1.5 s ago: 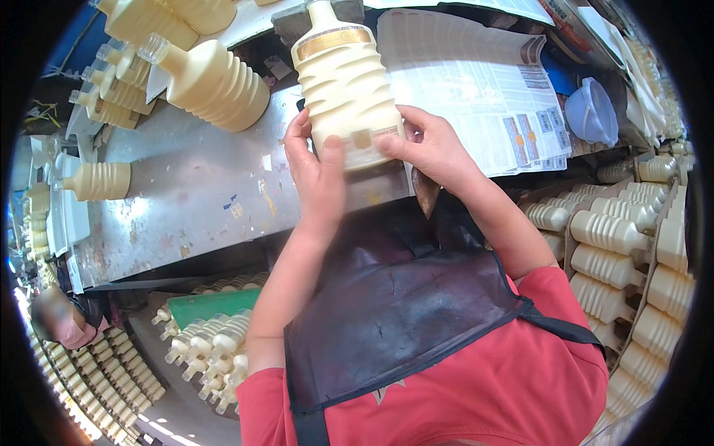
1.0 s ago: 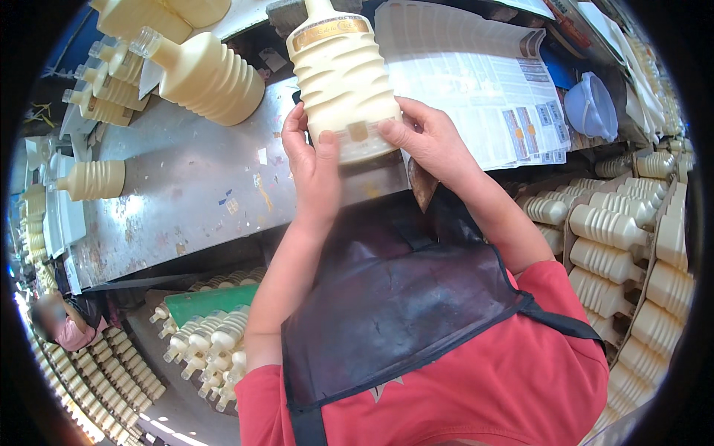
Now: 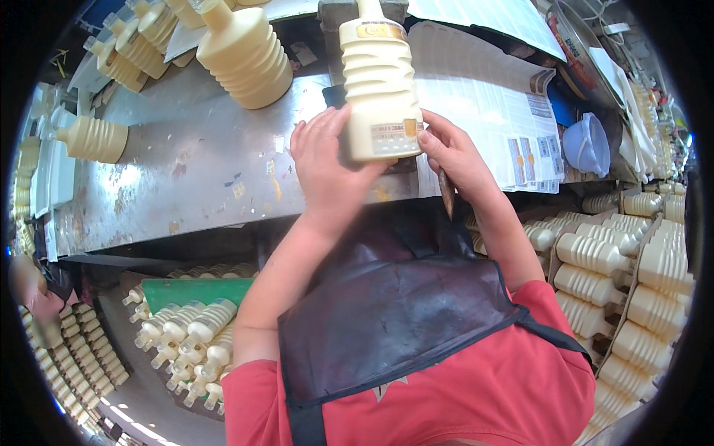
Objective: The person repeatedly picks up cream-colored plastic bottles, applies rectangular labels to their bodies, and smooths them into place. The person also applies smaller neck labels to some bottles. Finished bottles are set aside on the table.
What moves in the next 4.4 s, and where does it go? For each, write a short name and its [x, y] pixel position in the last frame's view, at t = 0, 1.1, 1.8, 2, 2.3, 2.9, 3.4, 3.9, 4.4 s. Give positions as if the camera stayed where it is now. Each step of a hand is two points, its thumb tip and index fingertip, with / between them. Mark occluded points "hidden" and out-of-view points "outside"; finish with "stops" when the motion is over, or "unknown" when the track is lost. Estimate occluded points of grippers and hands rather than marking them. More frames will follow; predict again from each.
brown flat scraper: [447, 192] [434, 203] [430, 203] [436, 207] [434, 233] [440, 201] [441, 200] [447, 197] [447, 198]
left hand: [386, 155]/[349, 105] [373, 133]/[326, 104] [377, 132]/[325, 103] [377, 151]/[319, 108] [365, 161]/[320, 114] [354, 139]/[332, 113] [356, 137]/[338, 115] [376, 165]/[335, 115] [363, 139]/[341, 114]
right hand: [414, 134]/[406, 113] [418, 126]/[402, 117] [415, 127]/[399, 119] [427, 138]/[409, 120] [426, 171]/[424, 128] [406, 132]/[397, 116] [404, 133]/[397, 121] [418, 129]/[418, 112] [410, 135]/[409, 116]

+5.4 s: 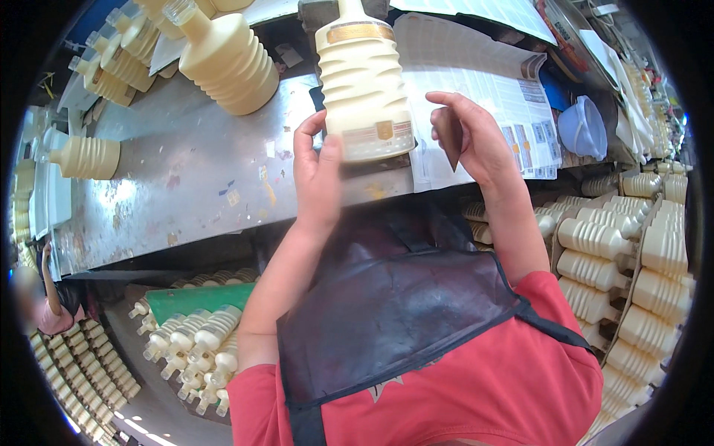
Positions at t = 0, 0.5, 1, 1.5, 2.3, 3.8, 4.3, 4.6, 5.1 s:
cream ribbed bottle: [363, 87] [369, 84] [370, 83] [358, 85] [350, 88] [357, 87] [365, 83] [355, 87] [346, 91]
brown flat scraper: [450, 136] [425, 140] [389, 147] [402, 157] [413, 153] [393, 136] [413, 141] [422, 143] [408, 157]
left hand: [336, 135]/[326, 114] [371, 159]/[336, 117] [378, 159]/[345, 117] [356, 131]/[312, 106] [361, 155]/[312, 106] [368, 154]/[325, 110] [369, 147]/[340, 107] [365, 157]/[322, 112] [351, 159]/[312, 123]
right hand: [450, 100]/[428, 96] [394, 183]/[380, 180] [398, 155]/[396, 130] [409, 145]/[414, 128] [424, 140]/[424, 122] [417, 153]/[409, 140] [383, 199]/[373, 186] [424, 128]/[430, 117] [413, 140]/[411, 137]

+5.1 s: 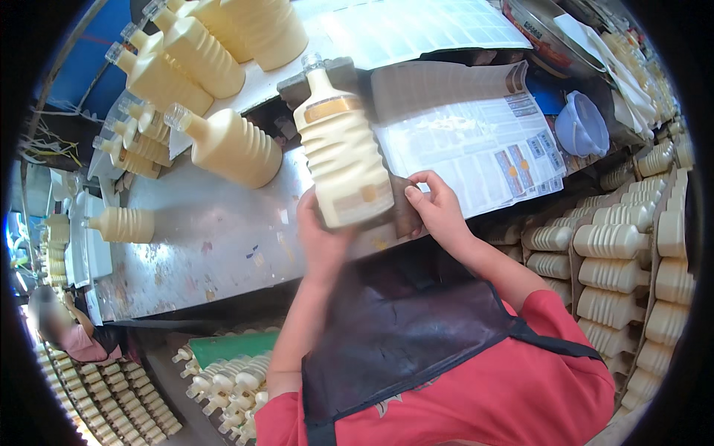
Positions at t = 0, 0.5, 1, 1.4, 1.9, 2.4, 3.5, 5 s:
brown flat scraper: [406, 205] [418, 202] [436, 201] [505, 161] [486, 201] [560, 94] [540, 71] hidden
narrow grey label strip: hidden hidden hidden hidden [496, 130] [470, 149] [470, 149] [478, 170]
left hand: [357, 215]/[317, 188] [360, 205]/[319, 169] [362, 207]/[318, 160] [361, 211]/[311, 161] [362, 209]/[312, 162] [319, 200]/[283, 169] [304, 208]/[280, 184] [300, 200]/[282, 172]
right hand: [408, 189]/[407, 186] [393, 152]/[380, 154] [413, 152]/[410, 155] [513, 129]/[516, 123] [491, 166]/[483, 145] [553, 60]/[549, 65] [519, 52]/[522, 63] [487, 215]/[481, 192]

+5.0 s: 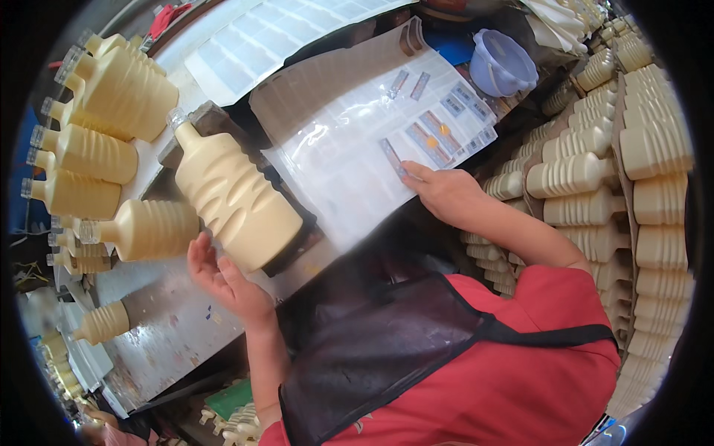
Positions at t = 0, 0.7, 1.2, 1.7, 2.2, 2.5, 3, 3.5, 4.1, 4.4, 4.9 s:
brown flat scraper: hidden [438, 193] [298, 166] [282, 159] [283, 155] [305, 163] [290, 175] [288, 178] [290, 174] [283, 184] [282, 183]
narrow grey label strip: [392, 157] [305, 158] [207, 166] [208, 162] [205, 162] [212, 161] stops
left hand: [219, 261]/[195, 240] [365, 182]/[394, 190] [194, 174]/[200, 176] [196, 166]/[196, 162] [188, 172]/[195, 166] [197, 179]/[193, 165] [191, 175]/[201, 161] [192, 178]/[202, 162] [205, 179]/[199, 162] [208, 173]/[198, 159] [210, 170]/[200, 159]
right hand: [422, 195]/[407, 174] [402, 163]/[398, 161] [264, 131]/[250, 140] [251, 133]/[238, 138] [263, 131]/[239, 140] [257, 129]/[249, 126] [231, 140]/[233, 138] [232, 144]/[232, 139] [237, 135]/[227, 136] [229, 147]/[227, 140] [229, 141]/[226, 138]

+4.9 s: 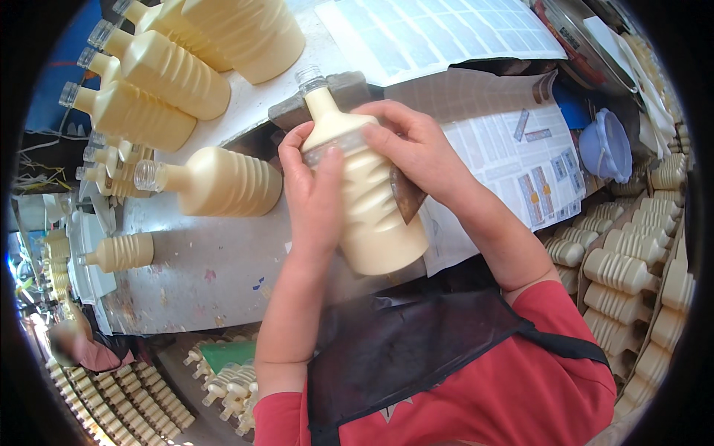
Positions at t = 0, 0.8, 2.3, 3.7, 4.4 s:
brown flat scraper: [407, 193] [429, 182] [396, 186] [394, 186] [420, 175]
left hand: [331, 148]/[313, 127] [344, 183]/[292, 150] [345, 181]/[312, 147] [347, 180]/[309, 145] [337, 172]/[295, 136]
right hand: [366, 126]/[354, 116] [395, 130]/[378, 126] [337, 141]/[370, 112] [338, 143]/[370, 110] [383, 111]/[363, 115]

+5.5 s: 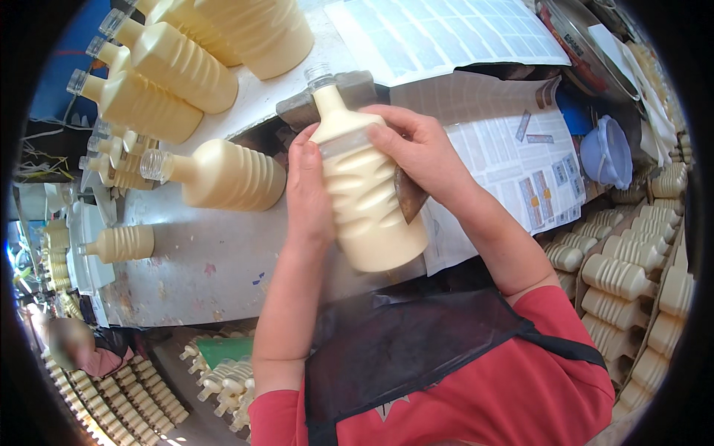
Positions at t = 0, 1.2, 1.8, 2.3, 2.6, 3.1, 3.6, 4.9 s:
brown flat scraper: [409, 194] [408, 195] [420, 154] [429, 150] [411, 184] [416, 184] [392, 144] [387, 102]
left hand: [300, 142]/[322, 125] [339, 138]/[318, 121] [330, 136]/[316, 121] [292, 141]/[325, 123] [305, 144]/[324, 127] [301, 143]/[327, 126] [272, 145]/[326, 119] [305, 135]/[327, 122]
right hand: [370, 129]/[359, 117] [361, 133]/[368, 124] [407, 96]/[387, 110] [408, 98]/[392, 100] [369, 126]/[366, 121] [375, 124]/[368, 122] [401, 120]/[397, 101] [391, 97]/[395, 69]

